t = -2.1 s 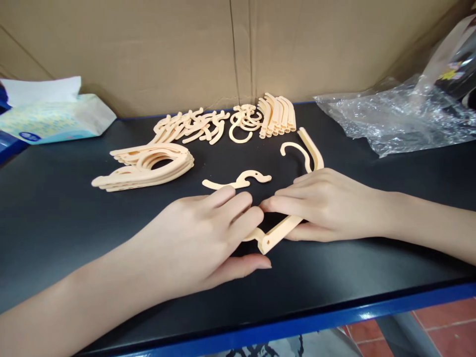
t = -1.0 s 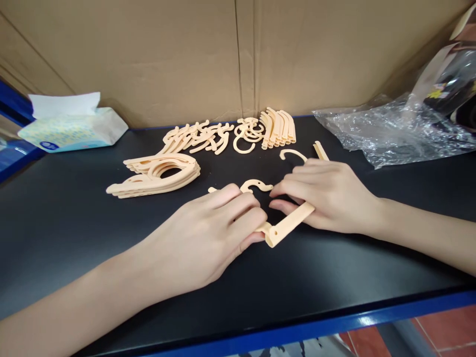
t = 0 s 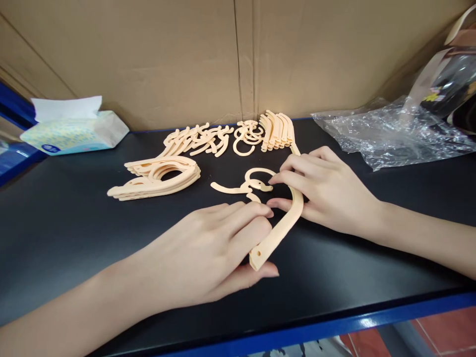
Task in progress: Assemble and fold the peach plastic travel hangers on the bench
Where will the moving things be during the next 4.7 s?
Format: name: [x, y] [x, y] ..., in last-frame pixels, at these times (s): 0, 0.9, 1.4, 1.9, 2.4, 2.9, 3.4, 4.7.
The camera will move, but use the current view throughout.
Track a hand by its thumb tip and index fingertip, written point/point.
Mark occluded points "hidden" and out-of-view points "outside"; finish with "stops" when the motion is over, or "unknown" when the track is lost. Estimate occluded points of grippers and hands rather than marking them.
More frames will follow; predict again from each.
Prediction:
left hand: [281, 264]/[259, 246] [282, 281]/[257, 255] [290, 282]/[256, 254] [274, 256]/[260, 251] [256, 244]/[263, 247] [251, 241]/[263, 242] [274, 261]/[259, 248] [258, 249]/[272, 236]
right hand: [270, 200]/[275, 184] [271, 206]/[267, 192] [272, 205]/[268, 193] [272, 204]/[271, 195] [273, 205]/[269, 195] [272, 207]/[268, 193] [273, 205]/[270, 192] [276, 195]/[274, 194]

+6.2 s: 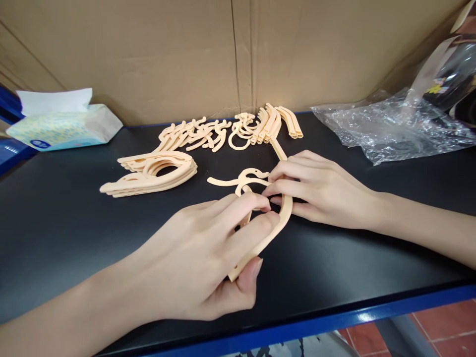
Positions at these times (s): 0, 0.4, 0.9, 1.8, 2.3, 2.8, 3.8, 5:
small peach hanger end clip: [246, 217] [247, 216] [251, 196] stops
left hand: [245, 244]/[281, 219] [247, 242]/[281, 219] [249, 241]/[277, 223] [252, 242]/[280, 224] [254, 244]/[279, 226] [257, 244]/[279, 224] [259, 245]/[278, 224] [260, 245]/[276, 223]

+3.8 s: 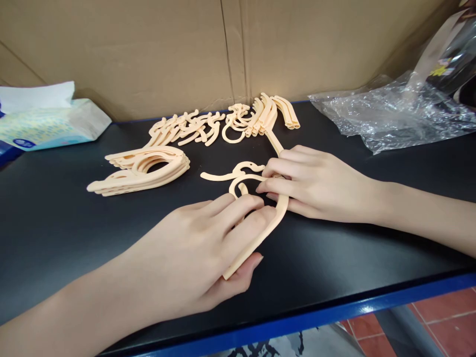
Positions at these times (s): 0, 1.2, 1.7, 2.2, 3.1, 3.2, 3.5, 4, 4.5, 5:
small peach hanger end clip: [245, 192] [244, 193] [244, 193] [243, 194] [240, 246] [241, 247] [240, 248] [245, 194] stops
left hand: [253, 241]/[273, 219] [255, 241]/[271, 218] [242, 234]/[276, 213] [229, 237]/[271, 215] [284, 301]/[256, 233] [288, 315]/[256, 236] [269, 269]/[258, 238] [245, 248]/[246, 247] stops
right hand: [269, 196]/[265, 192] [269, 196]/[267, 192] [272, 194]/[267, 192] [272, 193]/[268, 191] [276, 186]/[263, 189] [277, 183]/[263, 189] [275, 181]/[261, 183] [271, 184]/[260, 182] [273, 184]/[259, 184] [268, 192]/[258, 181]

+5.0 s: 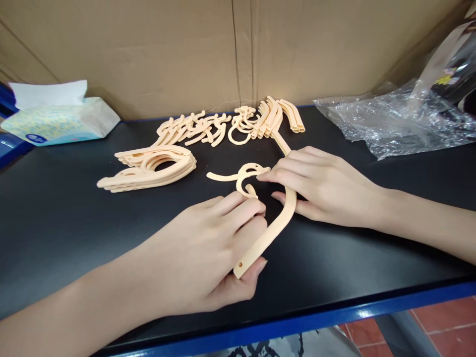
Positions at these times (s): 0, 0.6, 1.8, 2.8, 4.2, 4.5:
peach folding hanger body with hook: [291, 196] [290, 197] [292, 199] [304, 200] [294, 194] [297, 198]
small peach hanger end clip: [251, 193] [253, 193] [260, 189] [261, 195] [246, 178] [237, 166]
left hand: [253, 246]/[254, 247] [255, 247]/[257, 240] [250, 237]/[263, 240] [262, 245]/[256, 245] [251, 221]/[244, 215] [254, 217]/[242, 199]
right hand: [274, 193]/[263, 182] [275, 192]/[260, 185] [271, 192]/[268, 188] [274, 205]/[301, 203] [269, 219]/[288, 184] [270, 224]/[298, 194]

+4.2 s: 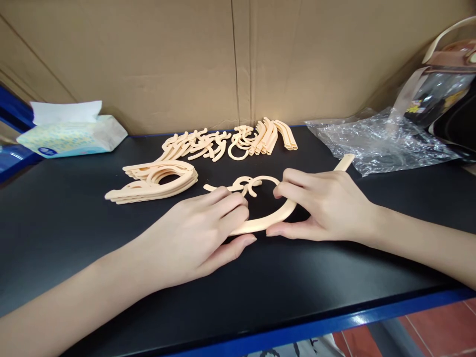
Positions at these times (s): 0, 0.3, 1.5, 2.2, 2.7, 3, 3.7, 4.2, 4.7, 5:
peach folding hanger body with hook: [287, 207] [290, 211] [273, 195] [276, 198] [280, 202] [283, 211] [269, 259] [257, 263] [255, 249] [255, 248]
small peach hanger end clip: [245, 192] [237, 181] hidden [257, 195] hidden hidden hidden [238, 246] [256, 206] [265, 201]
left hand: [249, 232]/[242, 226] [251, 228]/[240, 211] [250, 216]/[246, 188] [246, 219]/[259, 214] [239, 215]/[259, 213] [239, 217]/[256, 214] [245, 231]/[255, 225] [244, 223]/[248, 202] [234, 225]/[267, 222] [256, 240]/[267, 226]
right hand: [265, 230]/[283, 198] [266, 235]/[291, 207] [263, 208]/[274, 188] [264, 215]/[272, 192] [266, 215]/[279, 203] [271, 219]/[281, 213] [273, 270]/[273, 256] [270, 276]/[286, 290] [265, 273]/[265, 281] [267, 269]/[263, 266]

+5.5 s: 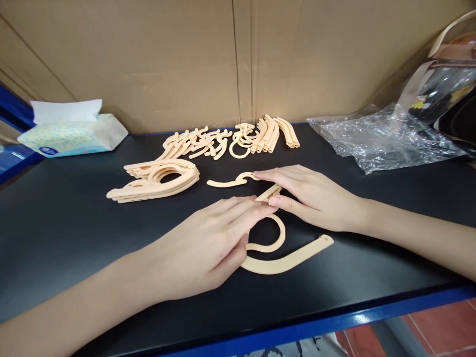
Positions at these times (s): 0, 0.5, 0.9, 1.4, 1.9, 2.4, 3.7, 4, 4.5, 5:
peach folding hanger body with hook: [264, 246] [249, 229] [236, 210] [238, 213] [248, 209] [247, 211] [245, 209] [246, 209] [247, 208] [248, 212]
small peach hanger end clip: [268, 198] [269, 197] [246, 180] [250, 183] [255, 195] [258, 200] [254, 195] [254, 195] [256, 196] [257, 199]
small peach hanger end clip: [237, 180] [276, 178] [281, 178] [276, 184] [291, 213] [296, 221] [299, 200] [301, 197] [288, 202] hidden
left hand: [244, 232]/[279, 214] [218, 216]/[263, 210] [245, 214]/[245, 189] [253, 235]/[260, 199] [251, 219]/[250, 213] [250, 220]/[254, 216] [250, 221]/[253, 219] [250, 221]/[258, 217] [251, 220]/[266, 206] [252, 224]/[263, 216]
right hand: [268, 201]/[253, 177] [287, 182]/[279, 183] [289, 183]/[282, 182] [283, 188]/[276, 189] [280, 193]/[281, 203] [287, 200]/[286, 211] [275, 223]/[284, 210] [285, 202]/[288, 207] [279, 194]/[281, 204] [275, 194]/[296, 202]

